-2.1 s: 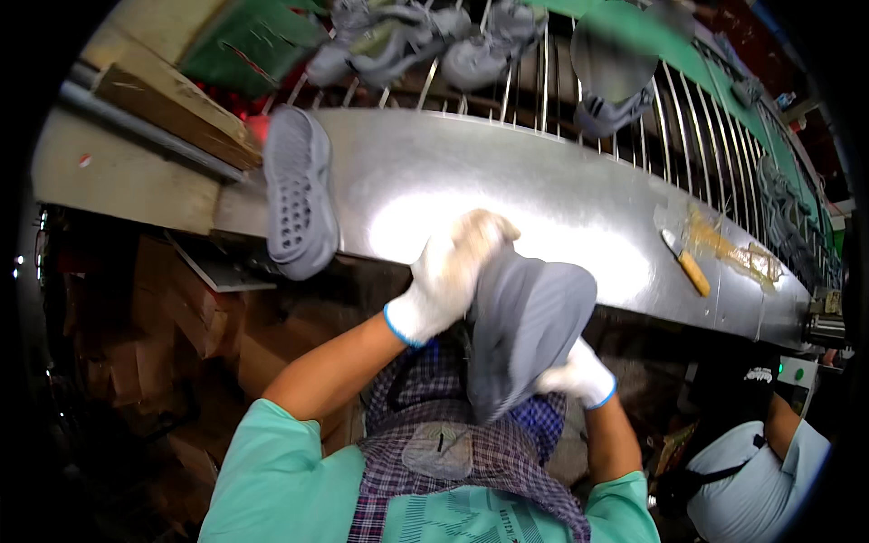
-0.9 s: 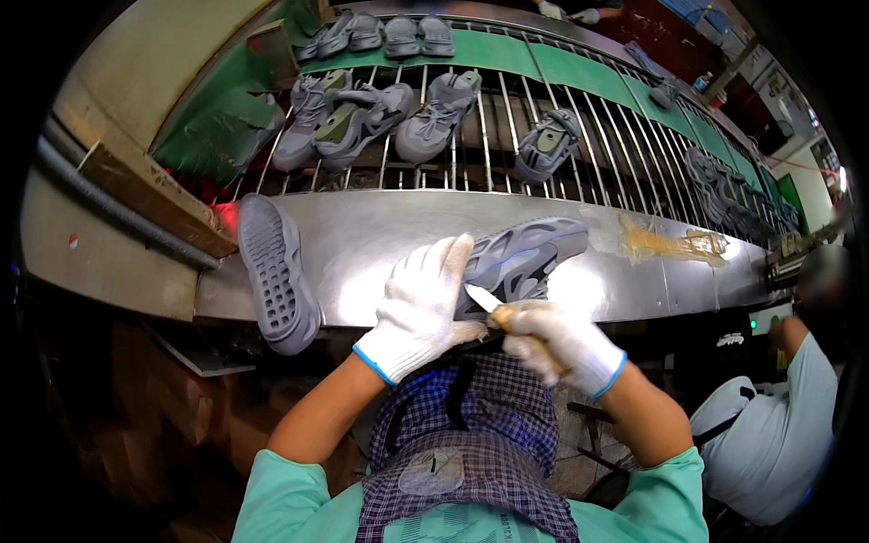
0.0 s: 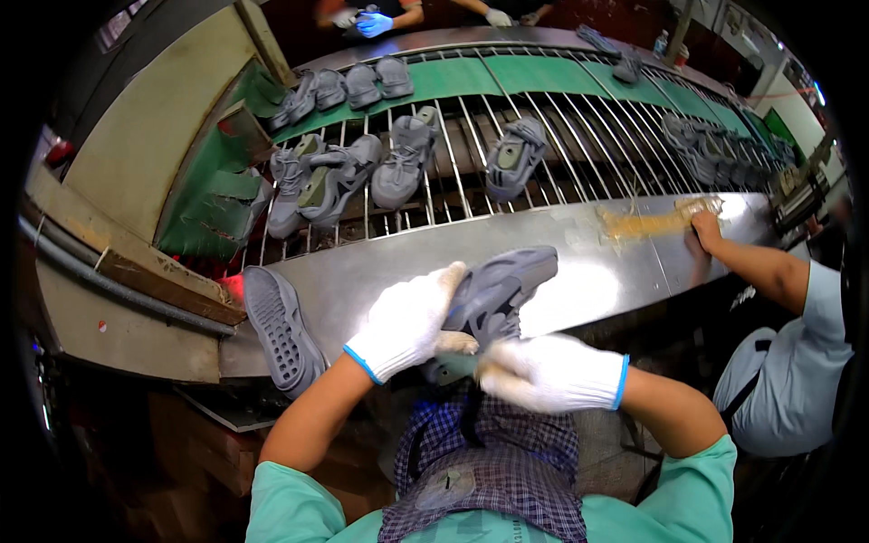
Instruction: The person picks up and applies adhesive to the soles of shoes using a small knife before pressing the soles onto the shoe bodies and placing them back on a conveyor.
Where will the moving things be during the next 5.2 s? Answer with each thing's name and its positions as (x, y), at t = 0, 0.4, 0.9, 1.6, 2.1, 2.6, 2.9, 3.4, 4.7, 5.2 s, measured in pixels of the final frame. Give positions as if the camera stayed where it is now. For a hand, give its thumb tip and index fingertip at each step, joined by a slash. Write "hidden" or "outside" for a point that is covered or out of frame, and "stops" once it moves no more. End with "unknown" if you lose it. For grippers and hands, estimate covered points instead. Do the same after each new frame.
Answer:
gray sneaker with blue line: (489, 301) (494, 307) (466, 294) (452, 302) (446, 303) (450, 297) (452, 302) (454, 305) (463, 309) (462, 307)
small wooden-handled knife: (486, 367) (606, 264) (597, 266) (444, 321) (496, 318) (448, 321) (515, 306) (488, 292) (502, 285) (502, 279)
left hand: (470, 346)/(456, 266) (502, 321)/(498, 245) (430, 335)/(402, 236) (434, 338)/(425, 270) (429, 334)/(416, 268) (420, 339)/(410, 278) (432, 327)/(430, 268) (441, 323)/(444, 266) (491, 295)/(470, 221) (486, 289)/(465, 225)
right hand: (495, 368)/(507, 372) (597, 269)/(597, 265) (573, 276)/(571, 268) (459, 331)/(478, 316) (493, 330)/(507, 309) (458, 347)/(463, 329) (514, 327)/(523, 295) (485, 306)/(481, 287) (496, 296)/(500, 268) (497, 296)/(497, 273)

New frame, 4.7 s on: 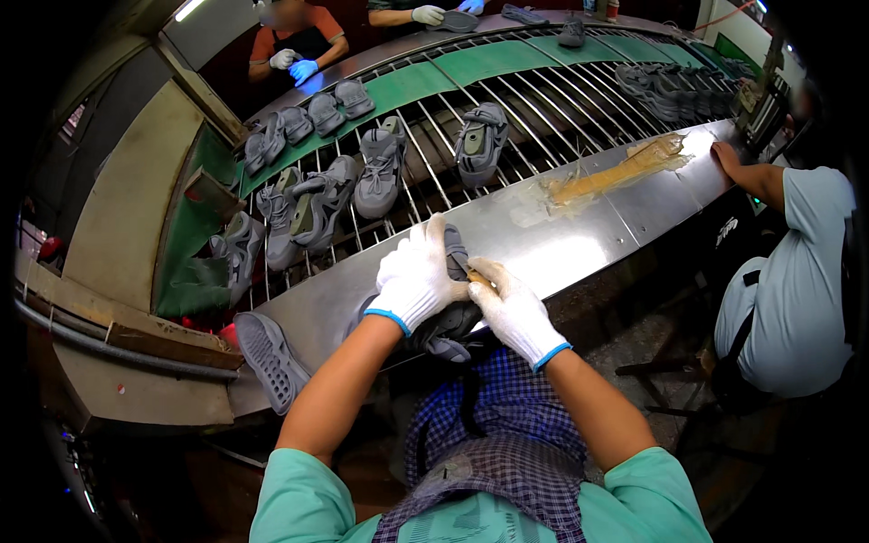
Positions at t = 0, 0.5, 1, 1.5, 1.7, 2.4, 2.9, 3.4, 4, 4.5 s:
gray sneaker with blue line: (445, 307) (444, 305) (433, 324) (411, 310) (393, 315) (415, 401) (411, 392) (464, 327) (517, 105) hidden
small wooden-handled knife: (475, 276) (475, 270) (478, 294) (501, 276) (510, 270) (537, 253) stops
gray sneaker upper on a green last: (481, 144) (481, 144) (481, 144) (481, 144) (481, 144) (481, 144) (481, 144) (481, 144) (479, 150) (401, 144)
left hand: (470, 287)/(434, 222) (463, 283)/(430, 227) (459, 305)/(442, 239) (415, 306)/(397, 237) (350, 335)/(306, 305) (376, 313)/(393, 317) (363, 309)/(388, 303) (380, 286)/(389, 273) (364, 350)/(360, 346) (363, 341)/(356, 328)
right hand: (472, 287)/(472, 260) (474, 287)/(471, 265) (485, 303)/(474, 289) (500, 296)/(488, 264) (514, 259)/(508, 227) (454, 404)/(461, 362) (405, 317)/(401, 302) (527, 333)/(497, 326) (484, 145)/(523, 136) (507, 171)/(481, 159)

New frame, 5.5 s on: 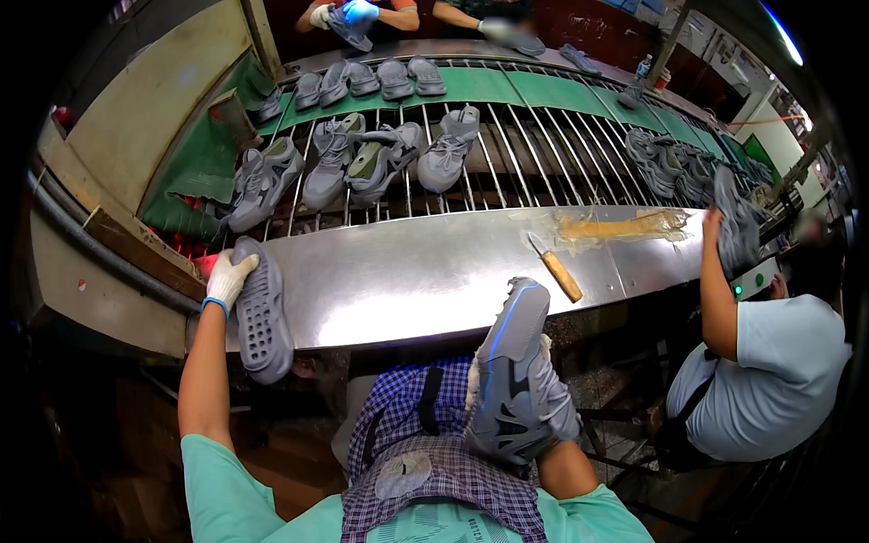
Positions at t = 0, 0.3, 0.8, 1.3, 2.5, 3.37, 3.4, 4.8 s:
gray sneaker upper on a green last: (520, 377) (492, 391) (500, 422) (492, 416) (502, 410) (506, 390) (504, 392) (496, 415)
gray shoe sole: (261, 312) (361, 328) (480, 345) (486, 346) hidden (462, 404) (460, 410) (460, 417)
left hand: (250, 255)/(237, 251) (331, 272)/(336, 254) (462, 348)/(475, 320) (462, 350)/(480, 333) (485, 390)/(501, 335) (471, 381)/(479, 334) (470, 383)/(479, 337) (462, 412)/(477, 360)
right hand: (541, 334)/(477, 353) (520, 357)/(484, 361) (524, 397)/(493, 389) (516, 387)/(482, 380) (522, 389)/(491, 384) (551, 369)/(508, 361) (550, 371)/(507, 364) (550, 398)/(497, 384)

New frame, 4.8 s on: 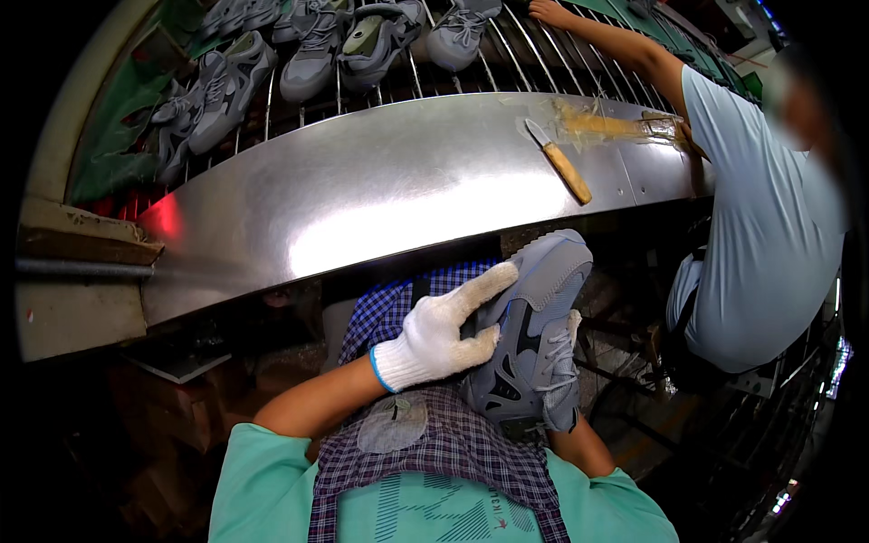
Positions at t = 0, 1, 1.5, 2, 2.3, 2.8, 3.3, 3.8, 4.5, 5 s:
gray sneaker upper on a green last: (536, 337) (490, 332) (391, 347) (388, 329) (384, 330) (386, 338) (387, 348) (392, 359) (395, 402) (405, 320)
gray shoe sole: (478, 333) (423, 343) (461, 310) (434, 284) (470, 343) (469, 334) (450, 347) (474, 354) (458, 328) (449, 314)
left hand: (491, 332)/(504, 269) (475, 232)/(492, 208) (386, 286)/(381, 214) (393, 286)/(383, 225) (391, 276)/(377, 219) (403, 205)/(393, 209) (398, 212)/(390, 223) (319, 206)/(364, 195) (328, 249)/(350, 212) (395, 360)/(379, 276)
right hand: (575, 307)/(515, 292) (521, 292)/(470, 290) (459, 398)/(459, 330) (436, 267)/(421, 227) (390, 228)/(390, 195) (436, 260)/(434, 208) (448, 343)/(431, 278) (407, 244)/(396, 197) (408, 355)/(416, 217) (498, 286)/(446, 282)

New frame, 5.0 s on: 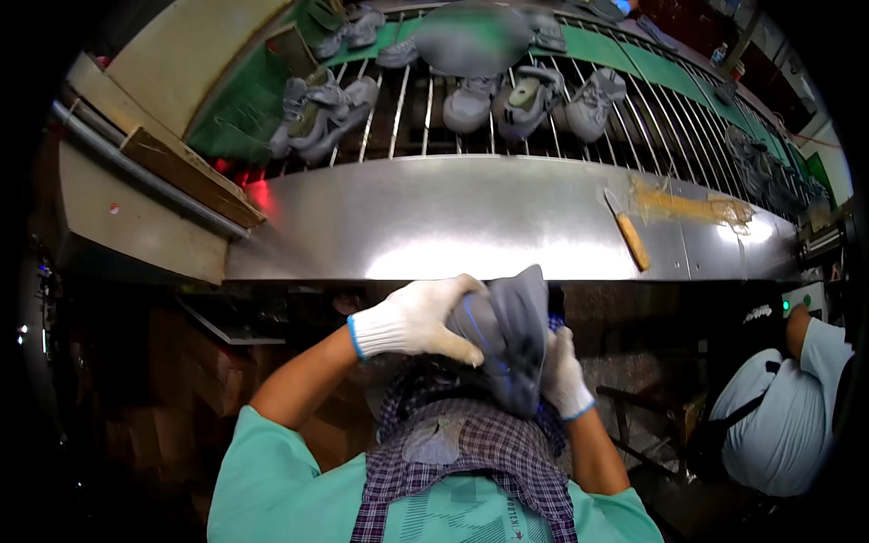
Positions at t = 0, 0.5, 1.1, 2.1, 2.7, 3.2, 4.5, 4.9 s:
gray sneaker upper on a green last: (486, 337) (483, 353) (520, 334) (532, 348) (520, 311) (523, 174) (440, 147) (559, 219)
gray shoe sole: (524, 339) (556, 371) (527, 395) (547, 378) (603, 302) (585, 157) (488, 126) (589, 164)
left hand: (474, 361)/(474, 294) (480, 381)/(483, 308) (509, 415)/(512, 361) (514, 407)/(489, 365) (503, 367)/(491, 233) (532, 203)/(486, 106) (455, 136)/(398, 91) (561, 284)/(577, 219)
right hand: (569, 324)/(524, 317) (571, 357)/(564, 349) (519, 423)/(541, 363) (525, 403)/(558, 345) (527, 299)/(523, 263) (531, 91)/(544, 90) (485, 150)/(511, 119) (620, 211)/(638, 163)

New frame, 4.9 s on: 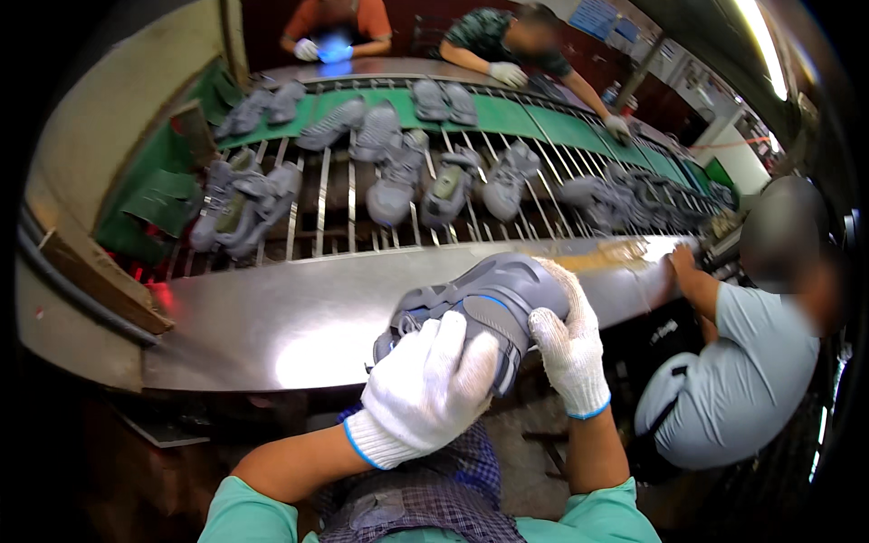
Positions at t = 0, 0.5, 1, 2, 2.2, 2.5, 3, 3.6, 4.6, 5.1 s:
gray sneaker upper on a green last: (468, 319) (446, 383) (413, 371) (369, 365) (361, 362) (358, 350) (615, 181) (585, 186) stops
gray shoe sole: (496, 276) (479, 355) (456, 360) (419, 381) (410, 372) (403, 359) hidden hidden hidden hidden
gray shoe sole: (331, 124) (331, 124) (331, 124) (331, 124) (331, 124) (331, 124) (331, 124) (344, 120) (183, 330) (183, 330)
gray shoe sole: (376, 130) (376, 130) (376, 130) (376, 130) (376, 130) (376, 130) (376, 130) (386, 121) (298, 308) (298, 308)
left hand: (478, 381)/(488, 336) (488, 446)/(513, 436) (441, 451)/(459, 438) (394, 439)/(416, 429) (382, 439)/(403, 428) (347, 418)/(361, 390) (286, 299)/(270, 259) (313, 153)/(316, 136) (221, 408)/(188, 383) (266, 343)/(248, 326)
right hand: (525, 315)/(541, 263) (517, 399)/(534, 363) (459, 394)/(466, 359) (382, 333)/(394, 320) (385, 360)/(395, 338) (431, 377)/(396, 370) (622, 188)/(624, 195) (368, 164)/(368, 139) (341, 302)/(340, 255) (407, 163)/(452, 163)

